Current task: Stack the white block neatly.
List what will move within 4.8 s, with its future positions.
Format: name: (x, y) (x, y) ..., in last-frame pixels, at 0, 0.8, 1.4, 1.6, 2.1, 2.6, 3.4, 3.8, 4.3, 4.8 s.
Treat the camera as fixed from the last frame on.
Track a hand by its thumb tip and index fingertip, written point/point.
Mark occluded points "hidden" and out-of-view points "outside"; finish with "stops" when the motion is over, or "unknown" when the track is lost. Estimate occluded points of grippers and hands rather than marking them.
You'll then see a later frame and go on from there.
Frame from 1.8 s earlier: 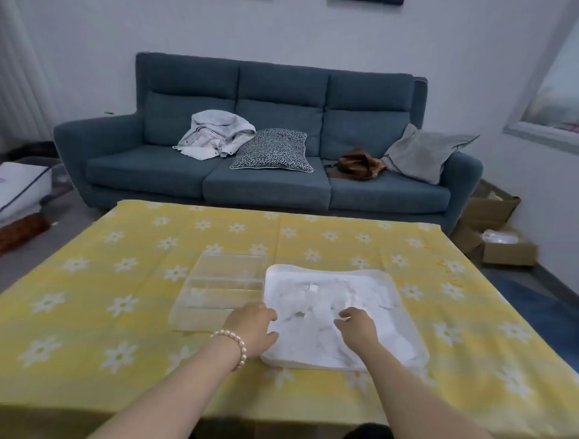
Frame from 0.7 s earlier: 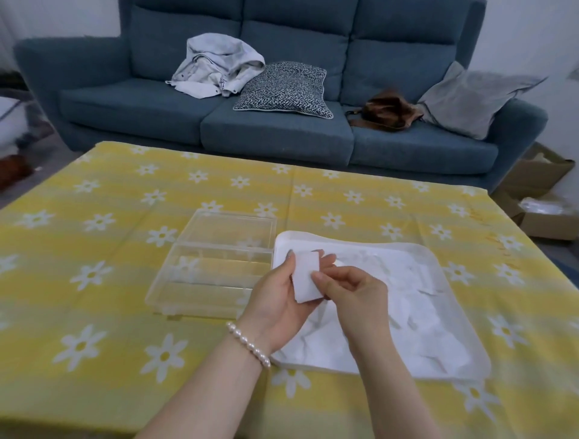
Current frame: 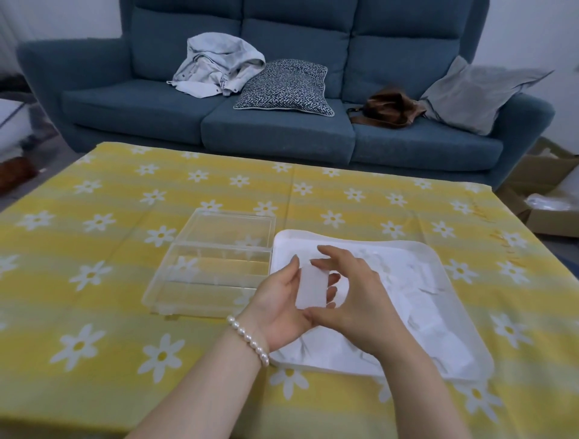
stack of white cotton pads: (311, 286) (304, 280) (292, 285) (295, 285) (304, 292) (298, 287) (276, 278) (281, 282) (305, 307) (295, 296)
white cotton pad: hidden hidden hidden (367, 265) (306, 288) hidden hidden hidden hidden hidden
pair of white cotton pads: hidden hidden hidden hidden hidden hidden hidden (332, 294) (325, 288) (328, 277)
left hand: (301, 255)/(336, 269) (293, 247)/(322, 256) (301, 261)/(312, 263) (303, 258)/(317, 264) (295, 250)/(334, 269) (291, 246)/(311, 261) (268, 246)/(286, 257) (274, 250)/(292, 261) (326, 262)/(333, 275) (314, 268)/(309, 263)
right hand: (302, 315)/(313, 252) (395, 267)/(389, 270) (350, 278)/(354, 273) (375, 255)/(380, 255) (307, 279)/(317, 277) (315, 267)/(319, 248) (329, 339)/(328, 326) (345, 310)/(352, 304) (328, 293)/(337, 288) (355, 274)/(342, 267)

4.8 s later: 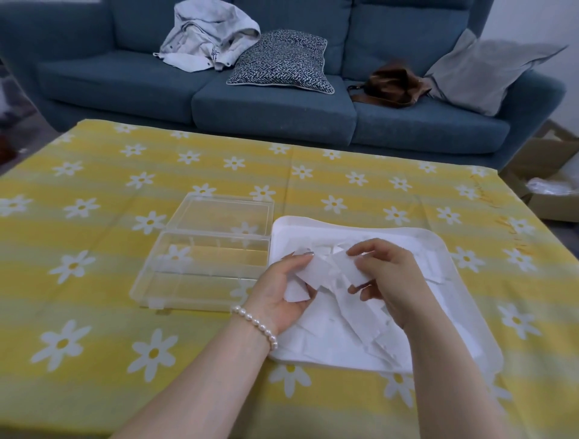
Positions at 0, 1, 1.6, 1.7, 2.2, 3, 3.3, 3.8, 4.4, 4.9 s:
stack of white cotton pads: (297, 290) (291, 271) (295, 276) (302, 277) (305, 285) (309, 275) (312, 275) (275, 262) (260, 262) (266, 275)
pair of white cotton pads: (333, 270) hidden (315, 260) (310, 275) hidden hidden hidden hidden hidden hidden
left hand: (317, 260)/(312, 254) (290, 236)/(306, 237) (275, 236)/(321, 246) (281, 236)/(322, 250) (292, 238)/(330, 258) (296, 230)/(339, 251) (302, 232)/(341, 253) (272, 231)/(283, 241) (256, 235)/(269, 243) (267, 244)/(277, 255)
right hand: (362, 266)/(348, 259) (296, 268)/(309, 288) (323, 269)/(323, 245) (321, 275)/(315, 259) (309, 288)/(306, 254) (292, 299)/(298, 241) (295, 298)/(299, 240) (330, 297)/(326, 291) (310, 321)/(308, 301) (349, 281)/(349, 275)

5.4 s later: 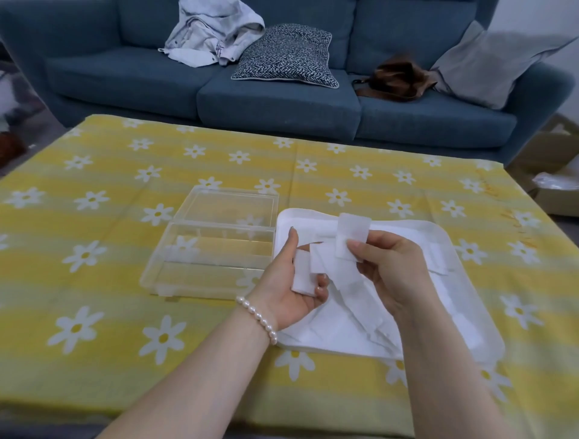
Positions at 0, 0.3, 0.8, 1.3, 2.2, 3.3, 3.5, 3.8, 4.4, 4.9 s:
stack of white cotton pads: (304, 273) (311, 300) (313, 302) (305, 276) (297, 262) (309, 272) (305, 269) (313, 276) (314, 271) (291, 258)
pair of white cotton pads: (347, 241) (333, 251) (316, 263) (349, 246) (326, 244) hidden hidden hidden hidden hidden
left hand: (302, 227)/(330, 247) (333, 255)/(354, 275) (331, 263)/(349, 267) (298, 235)/(323, 254) (291, 228)/(302, 234) (297, 221)/(329, 248) (285, 221)/(332, 247) (294, 227)/(348, 259) (300, 222)/(347, 248) (302, 242)/(316, 239)
right hand: (346, 245)/(347, 237) (333, 257)/(337, 246) (315, 265)/(316, 258) (340, 259)/(341, 253) (312, 244)/(326, 252) (299, 283)/(325, 304) (311, 282)/(345, 260) (296, 304)/(303, 243) (304, 293)/(306, 245) (342, 272)/(341, 257)

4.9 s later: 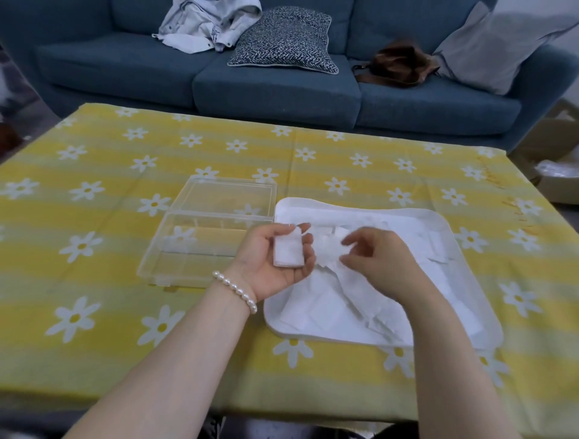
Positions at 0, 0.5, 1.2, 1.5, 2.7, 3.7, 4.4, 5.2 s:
stack of white cotton pads: (289, 247) (278, 247) (305, 286) (307, 284) (267, 249) (302, 269) (303, 267) (290, 263)
left hand: (300, 231)/(314, 228) (288, 254)/(301, 228) (301, 230)/(340, 270) (304, 229)/(339, 271) (282, 229)/(288, 229) (298, 220)/(330, 248) (318, 227)/(335, 243) (303, 250)/(303, 241)
right hand: (340, 260)/(340, 246) (325, 308)/(333, 290) (309, 274)/(309, 264) (306, 270)/(308, 258) (301, 296)/(310, 267) (303, 261)/(311, 257) (289, 288)/(302, 266) (331, 252)/(341, 241)

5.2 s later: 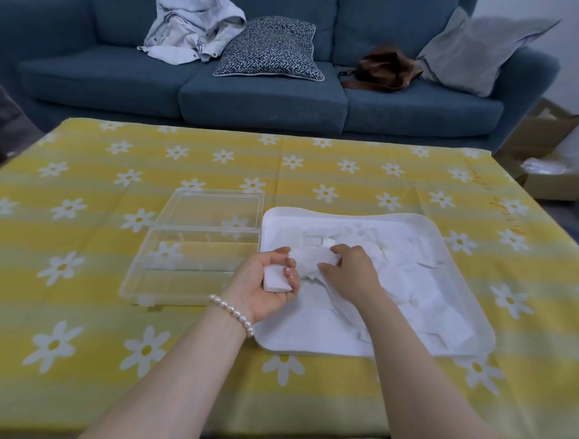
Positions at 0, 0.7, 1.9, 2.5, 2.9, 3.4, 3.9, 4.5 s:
stack of white cotton pads: (278, 276) (280, 276) (285, 278) (294, 288) (296, 289) (292, 285) (296, 288) (292, 291)
small bunch of white cotton pads: (315, 260) (337, 240) (344, 239) (305, 257) (297, 273) (303, 253) (309, 264) (306, 260)
left hand: (290, 262)/(290, 253) (294, 250)/(296, 257) (291, 237)/(306, 251) (306, 243)/(322, 250) (306, 245)/(326, 256) (292, 231)/(321, 254) (285, 226)/(330, 259) (291, 226)/(330, 252)
right hand: (320, 262)/(330, 249) (354, 232)/(352, 233) (367, 232)/(365, 238) (322, 243)/(322, 249) (309, 255)/(310, 261) (322, 238)/(320, 245) (324, 246)/(325, 254) (320, 244)/(325, 253)

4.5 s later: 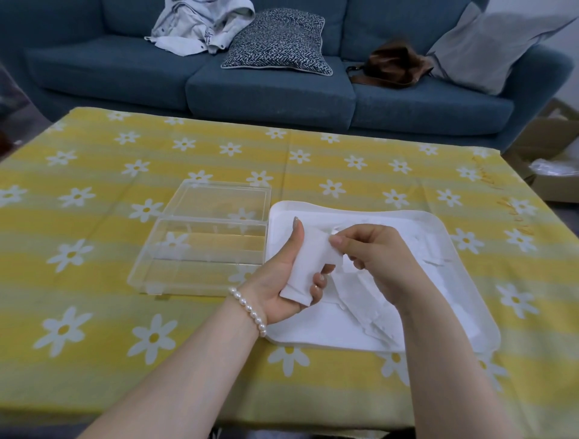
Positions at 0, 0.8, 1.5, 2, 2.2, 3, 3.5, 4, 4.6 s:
stack of white cotton pads: (300, 283) (301, 277) (293, 254) (287, 254) (292, 258) (300, 271) (301, 271) (307, 278) (301, 277)
left hand: (301, 219)/(339, 246) (278, 209)/(336, 241) (267, 210)/(303, 217) (271, 208)/(300, 221) (270, 207)/(317, 234) (299, 214)/(343, 242) (331, 269)/(345, 259) (320, 288)/(345, 259) (322, 290)/(331, 285)
right hand: (329, 238)/(333, 247) (322, 242)/(328, 247) (314, 236)/(331, 247) (295, 237)/(315, 254) (290, 288)/(301, 226) (285, 293)/(286, 250) (285, 295)/(286, 240) (318, 250)/(318, 257) (316, 259)/(307, 229)

